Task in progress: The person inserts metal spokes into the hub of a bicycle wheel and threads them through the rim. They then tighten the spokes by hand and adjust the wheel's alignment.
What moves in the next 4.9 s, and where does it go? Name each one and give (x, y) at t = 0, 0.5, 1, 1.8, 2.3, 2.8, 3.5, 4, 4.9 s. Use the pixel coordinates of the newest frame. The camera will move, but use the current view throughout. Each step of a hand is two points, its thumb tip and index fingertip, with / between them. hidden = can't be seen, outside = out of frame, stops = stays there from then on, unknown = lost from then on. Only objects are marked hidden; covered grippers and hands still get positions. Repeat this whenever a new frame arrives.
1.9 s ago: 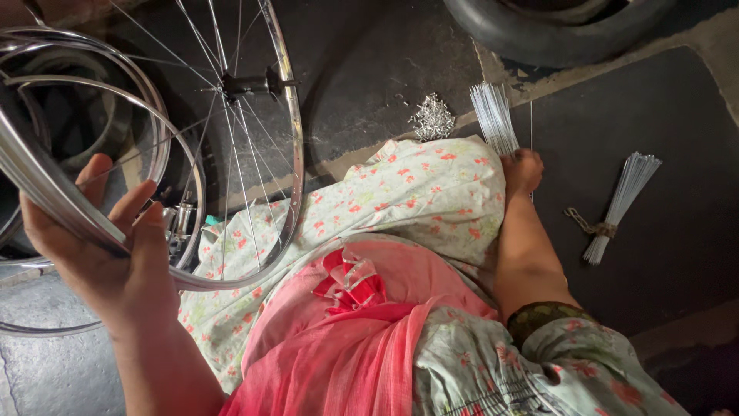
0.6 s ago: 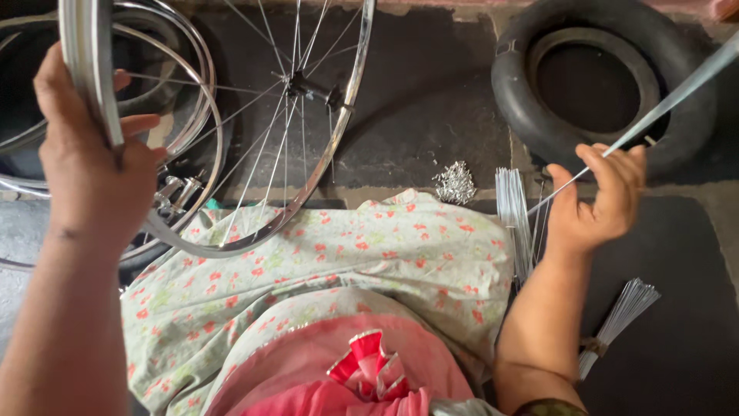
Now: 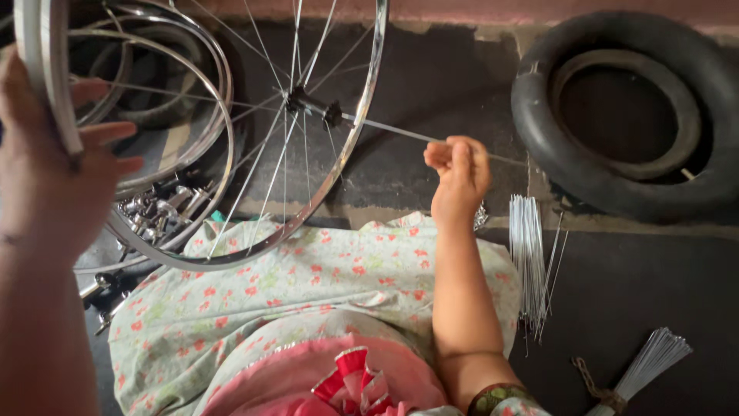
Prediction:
spoked bicycle wheel with black hub: (298, 99) (287, 99) (280, 98) (273, 99) (273, 100) (277, 104) (292, 93) (276, 94) (291, 97)
single metal spoke: (433, 140) (412, 140) (401, 140) (390, 139) (371, 141) (359, 130) (345, 99) (330, 105) (345, 111)
left hand: (90, 155)/(38, 57) (51, 157)/(61, 95) (44, 159)/(54, 96) (44, 167)/(43, 100) (42, 172)/(45, 107) (87, 195)/(16, 114) (170, 200)/(90, 142) (146, 206)/(53, 154) (150, 216)/(70, 163)
right hand: (461, 147)/(450, 142) (433, 146)/(425, 141) (420, 147)/(412, 140) (409, 149)/(400, 142) (389, 154)/(380, 145) (377, 140)/(369, 132) (338, 111)/(341, 95) (321, 111)/(324, 102) (321, 108)/(335, 107)

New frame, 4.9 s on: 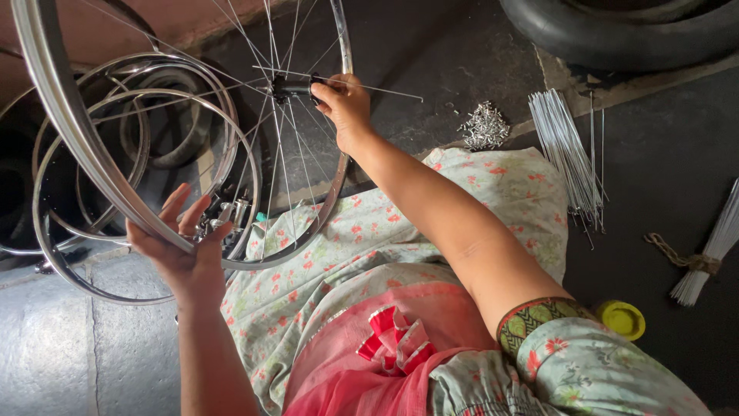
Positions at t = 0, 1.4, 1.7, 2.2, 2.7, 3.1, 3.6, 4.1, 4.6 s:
spoked bicycle wheel with black hub: (282, 88) (298, 98) (301, 103) (304, 106) (301, 122) (294, 123) (290, 124) (307, 116) (303, 103)
single metal spoke: (337, 82) (365, 81) (338, 92) (260, 98) (242, 63) (240, 55) (234, 45) hidden hidden
left hand: (209, 237)/(132, 212) (275, 92)/(279, 84) (243, 90)/(248, 89) (162, 96)/(168, 95) outside outside outside (125, 34)/(146, 24) (163, 124)/(85, 15)
right hand: (314, 88)/(327, 82) (321, 107)/(323, 77) (324, 111)/(336, 79) (342, 112)/(345, 91) (354, 125)/(343, 108) (347, 127)/(336, 109) (344, 132)/(332, 112) (345, 116)/(332, 103) (346, 109)/(343, 110)

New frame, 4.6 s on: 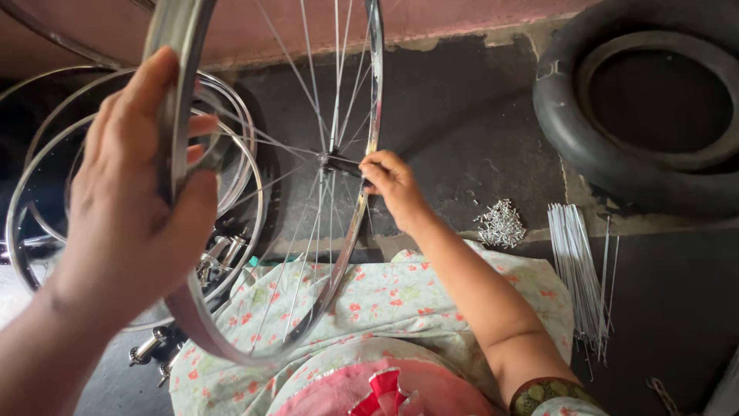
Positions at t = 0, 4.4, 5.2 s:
spoked bicycle wheel with black hub: (329, 162) (374, 148) (362, 152)
right hand: (366, 167)/(363, 166) (384, 113)/(386, 109) (364, 108)/(364, 108)

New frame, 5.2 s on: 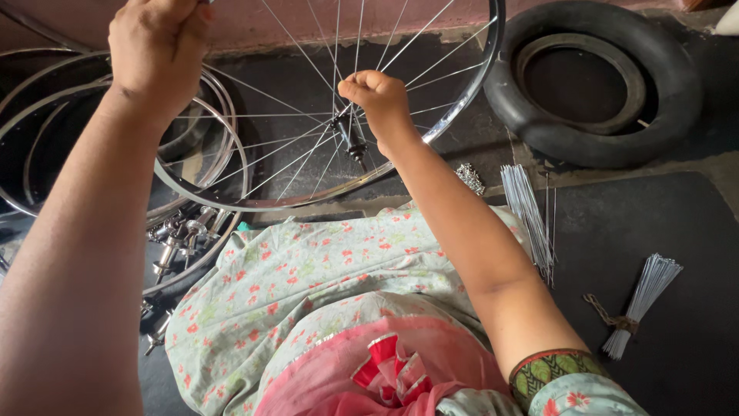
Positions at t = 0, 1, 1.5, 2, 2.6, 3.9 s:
spoked bicycle wheel with black hub: (343, 124) (336, 124) (341, 128) (334, 125) (334, 119) (331, 112)
left hand: (190, 19)/(199, 19) (195, 41)/outside outside unknown
right hand: (342, 87)/(341, 88) (332, 94)/(332, 94) (339, 105)/(338, 106) (346, 106)/(334, 106) (360, 94)/(352, 85) (423, 138)/(420, 120)

